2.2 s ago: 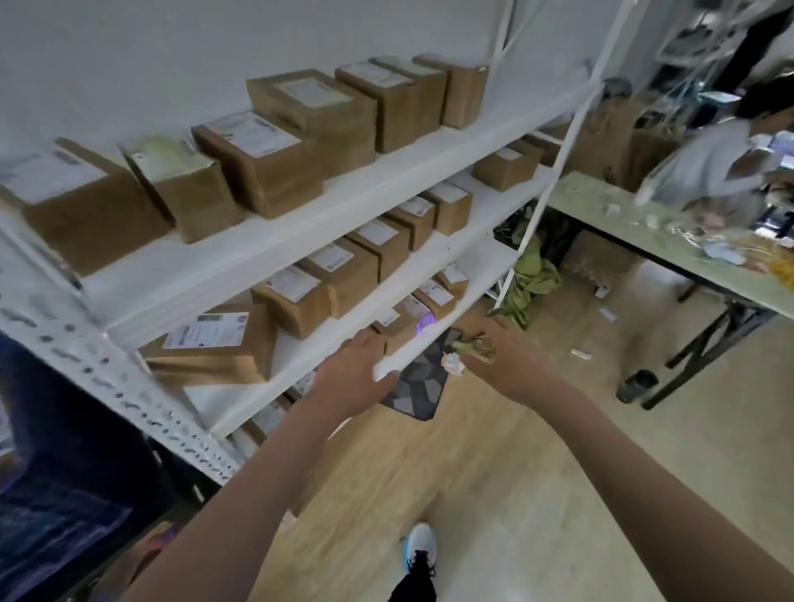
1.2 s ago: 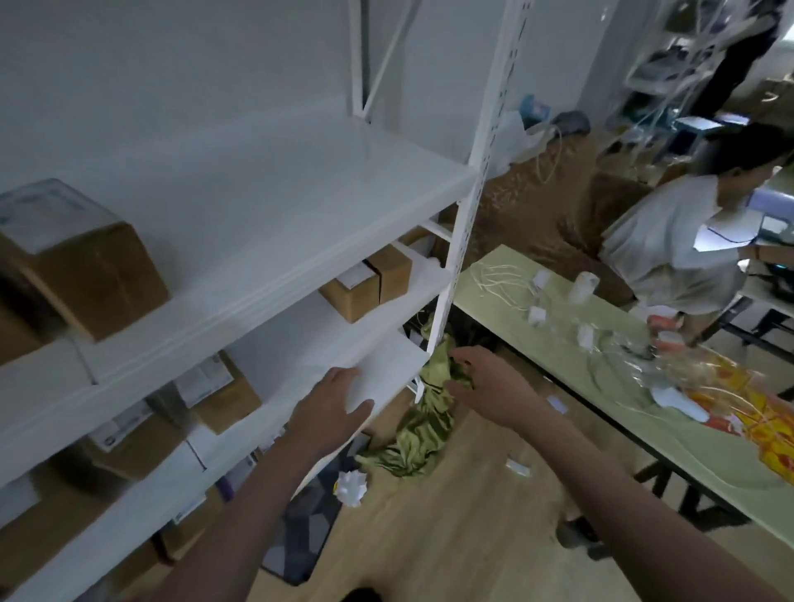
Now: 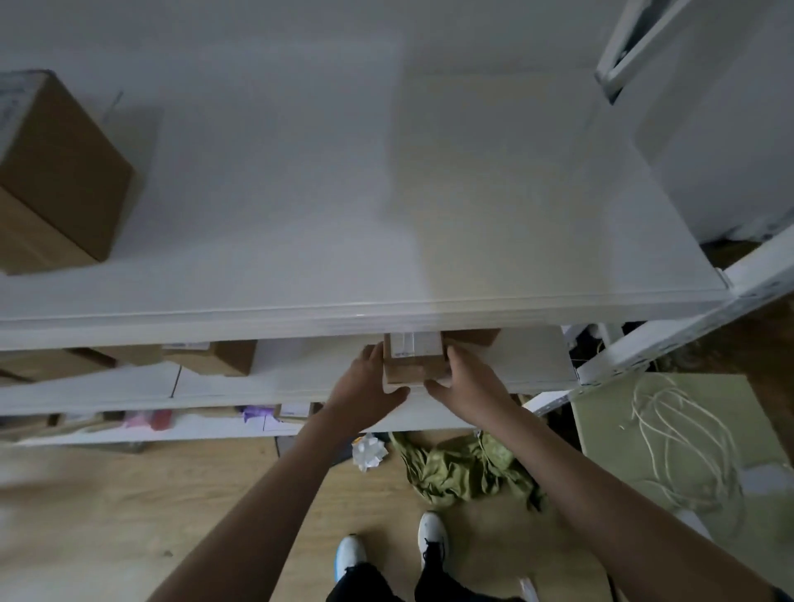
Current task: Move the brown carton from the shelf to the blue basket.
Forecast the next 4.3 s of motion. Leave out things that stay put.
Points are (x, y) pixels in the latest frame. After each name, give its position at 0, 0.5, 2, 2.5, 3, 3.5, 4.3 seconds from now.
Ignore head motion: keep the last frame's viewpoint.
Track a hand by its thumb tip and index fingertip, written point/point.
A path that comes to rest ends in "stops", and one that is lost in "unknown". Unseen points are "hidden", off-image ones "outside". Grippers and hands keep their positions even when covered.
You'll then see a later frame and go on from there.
small brown carton with white label: (414, 356) (410, 364) (289, 351) stops
brown carton with handwritten white sticker: (473, 336) (473, 336) (473, 336) (473, 336) (475, 332) (484, 355) (394, 359)
left hand: (406, 390)/(395, 350) (406, 419)/(390, 355) (285, 394)/(274, 370) (314, 433)/(314, 430) (444, 328)/(435, 329) (468, 381)/(467, 355) (380, 397)/(359, 358)
right hand: (425, 381)/(440, 365) (417, 413)/(430, 355) (301, 391)/(314, 351) (408, 409)/(418, 380) (493, 344)/(509, 326) (492, 392)/(497, 353) (417, 385)/(418, 337)

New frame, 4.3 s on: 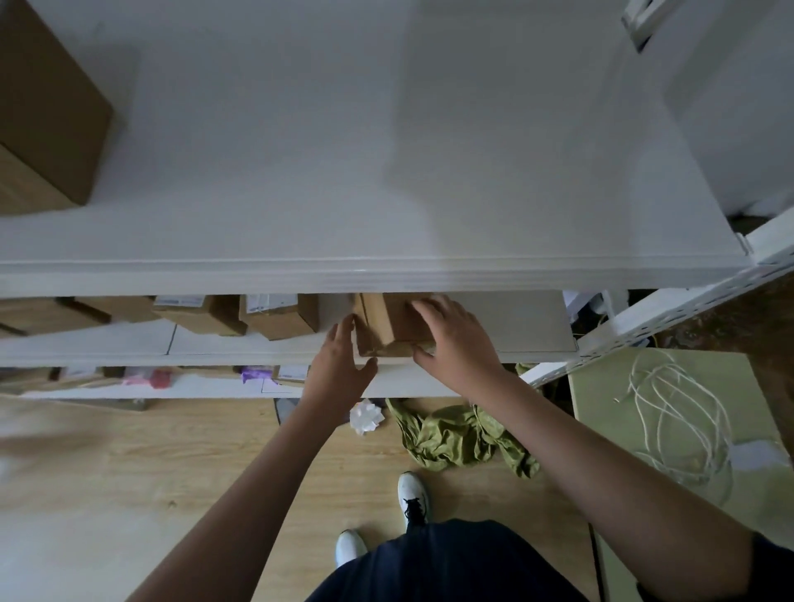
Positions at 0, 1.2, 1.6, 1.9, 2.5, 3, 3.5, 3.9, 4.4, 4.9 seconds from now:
brown carton with handwritten white sticker: (391, 323) (399, 320) (367, 320) (372, 318) (366, 345) (240, 377) outside outside outside outside
left hand: (375, 360)/(356, 321) (392, 350)/(366, 320) (367, 361)/(345, 315) (372, 353)/(350, 307) (366, 409)/(342, 346) (246, 458)/(193, 389) outside outside outside outside
right hand: (413, 349)/(416, 301) (424, 348)/(429, 306) (387, 358)/(399, 302) (375, 360)/(386, 310) (385, 409)/(388, 343) (270, 466)/(265, 383) (6, 565)/outside outside outside outside

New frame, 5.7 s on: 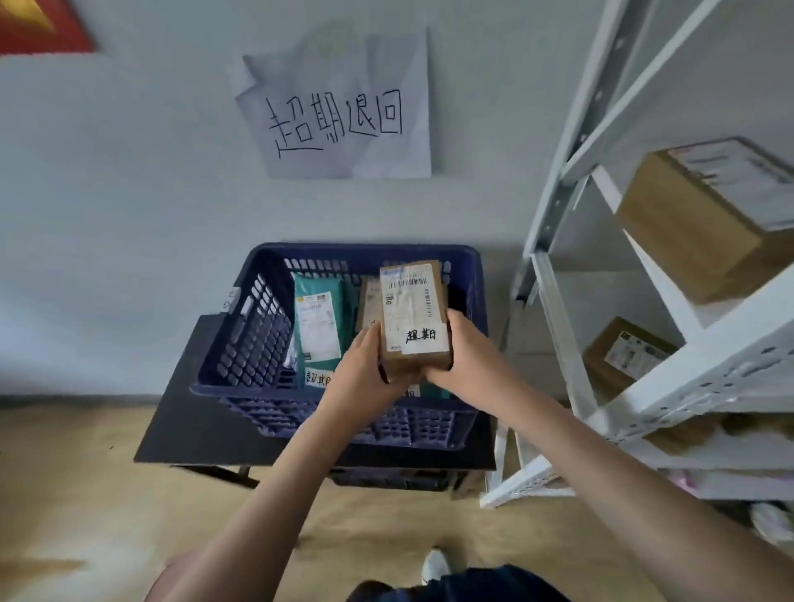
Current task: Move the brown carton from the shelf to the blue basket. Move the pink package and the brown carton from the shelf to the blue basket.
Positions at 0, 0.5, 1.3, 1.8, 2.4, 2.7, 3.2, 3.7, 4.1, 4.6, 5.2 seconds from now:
brown carton with handwritten white sticker: (413, 317) (437, 292) (447, 291) stops
large brown carton with yellow-marked label: (576, 458) (576, 458) (576, 458) (576, 458) (576, 458) (576, 458) (576, 458) (577, 460) (584, 467) (598, 494) (606, 496)
left hand: (422, 371)/(402, 320) (437, 325)/(425, 293) (413, 332)/(412, 300) (443, 397)/(437, 358) (636, 598)/(618, 540) (669, 593)/(648, 541) (608, 547)/(576, 510) (565, 492)/(555, 468) (570, 492)/(564, 474) (584, 520)/(571, 489) (581, 512)/(571, 485)
right hand: (417, 369)/(431, 311) (437, 328)/(455, 295) (449, 338)/(471, 286) (494, 416)/(510, 362) outside/(755, 567) outside (681, 552)/(671, 508) (600, 495)/(603, 469) (597, 493)/(607, 485) (599, 514)/(605, 486) (601, 509)/(609, 476)

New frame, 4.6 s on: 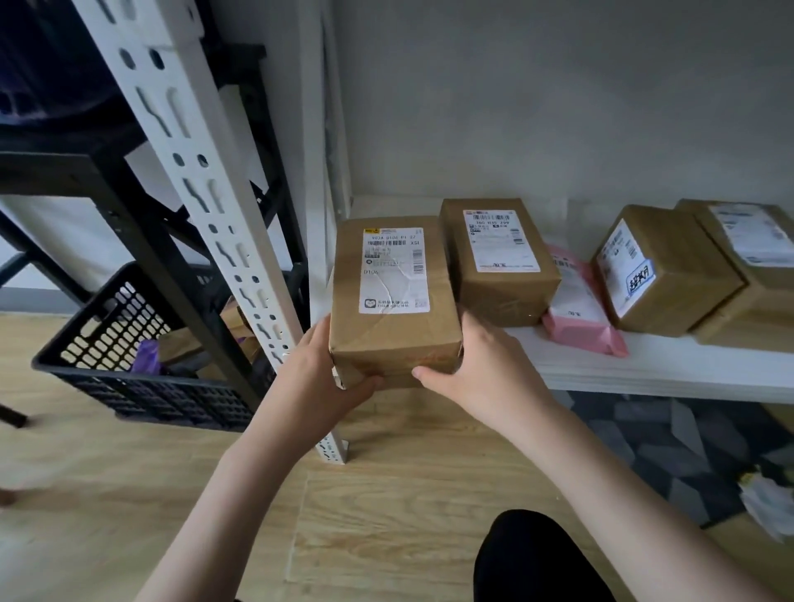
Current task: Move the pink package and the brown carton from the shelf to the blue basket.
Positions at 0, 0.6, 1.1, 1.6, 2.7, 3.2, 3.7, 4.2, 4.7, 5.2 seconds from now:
large brown carton with yellow-marked label: (395, 298) (383, 259) (380, 270) stops
brown carton with red-marked label: (499, 258) (499, 258) (499, 258) (499, 258) (508, 310) (510, 270) (495, 292) (480, 288) (469, 278) (469, 278)
left hand: (381, 383)/(361, 316) (365, 354)/(341, 282) (357, 341)/(341, 326) (474, 375)/(465, 352) (476, 384)/(459, 321) (487, 355)/(462, 283) (479, 377)/(460, 305) (460, 360)/(450, 333) (563, 392)/(546, 362) (582, 350)/(529, 295)
right hand: (412, 367)/(440, 321) (407, 343)/(435, 278) (407, 326)/(425, 290) (528, 350)/(540, 305) (550, 384)/(564, 348) (541, 354)/(559, 291) (534, 368)/(548, 307) (517, 348)/(522, 304) (645, 376)/(651, 338) (600, 349)/(608, 328)

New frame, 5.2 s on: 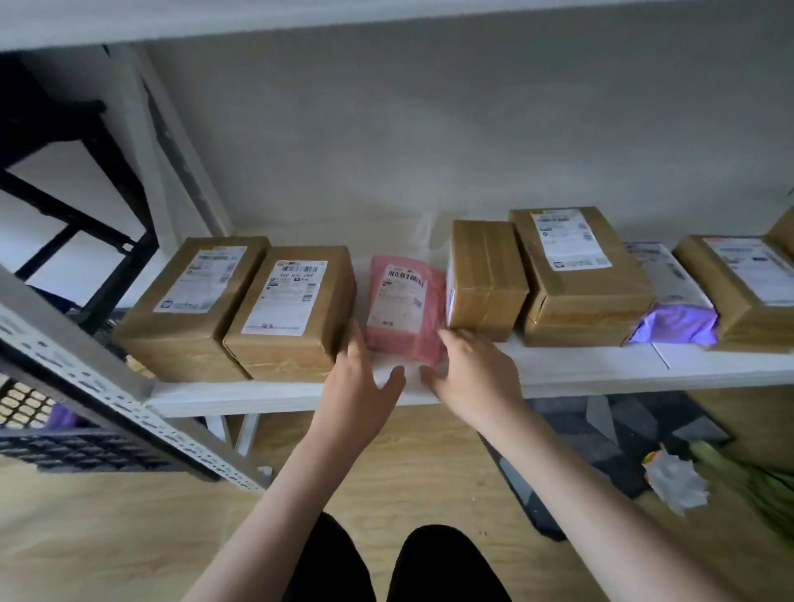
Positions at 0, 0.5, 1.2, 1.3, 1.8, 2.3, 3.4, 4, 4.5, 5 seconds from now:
pink package: (404, 307) (407, 308) (414, 316) (414, 316) (405, 276) (395, 316) (414, 302) (396, 306) stops
left hand: (398, 370)/(351, 321) (407, 355)/(389, 338) (424, 366)/(398, 338) (426, 367)/(398, 343) (421, 354)/(390, 313) (405, 377)/(381, 364) (458, 346)/(437, 313) (475, 325)/(458, 320) (492, 325)/(466, 288) (463, 329)/(450, 282)
right hand: (419, 366)/(433, 344) (418, 358)/(430, 346) (425, 363)/(440, 358) (426, 364)/(441, 362) (429, 354)/(439, 313) (414, 372)/(419, 344) (512, 355)/(527, 313) (508, 318)/(536, 262) (495, 320)/(517, 260) (532, 326)/(536, 302)

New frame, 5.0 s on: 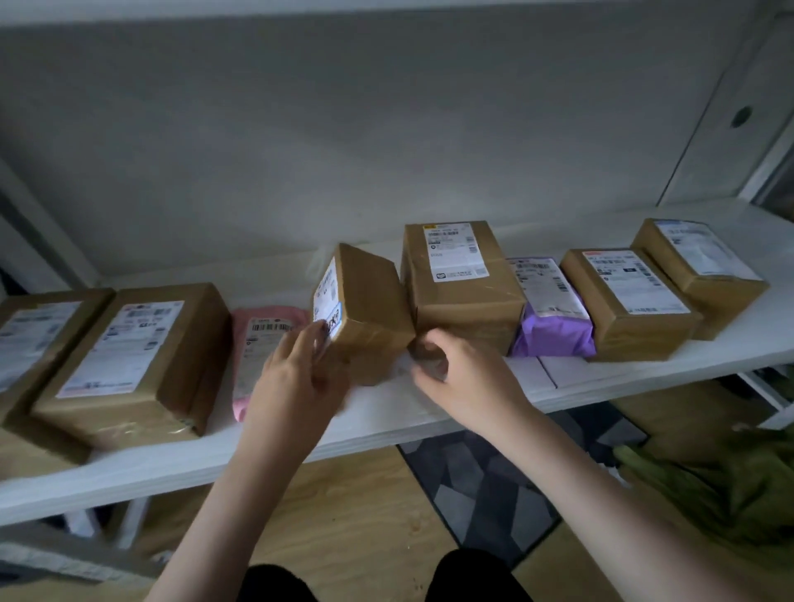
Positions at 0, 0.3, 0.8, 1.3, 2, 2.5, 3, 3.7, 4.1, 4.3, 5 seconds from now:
brown carton with blue-edged sticker: (362, 312) (381, 305) (378, 311) (369, 324) (370, 318) (321, 293) outside hidden hidden hidden hidden
left hand: (340, 373)/(322, 322) (371, 346)/(365, 328) (381, 369)/(361, 322) (364, 375)/(352, 326) (365, 374)/(344, 328) (326, 378)/(286, 304) outside unknown
right hand: (412, 362)/(417, 334) (414, 342)/(425, 313) (406, 347)/(406, 303) (408, 375)/(415, 353) (397, 369)/(409, 340) (365, 356)/(376, 300) outside/(68, 556) unknown

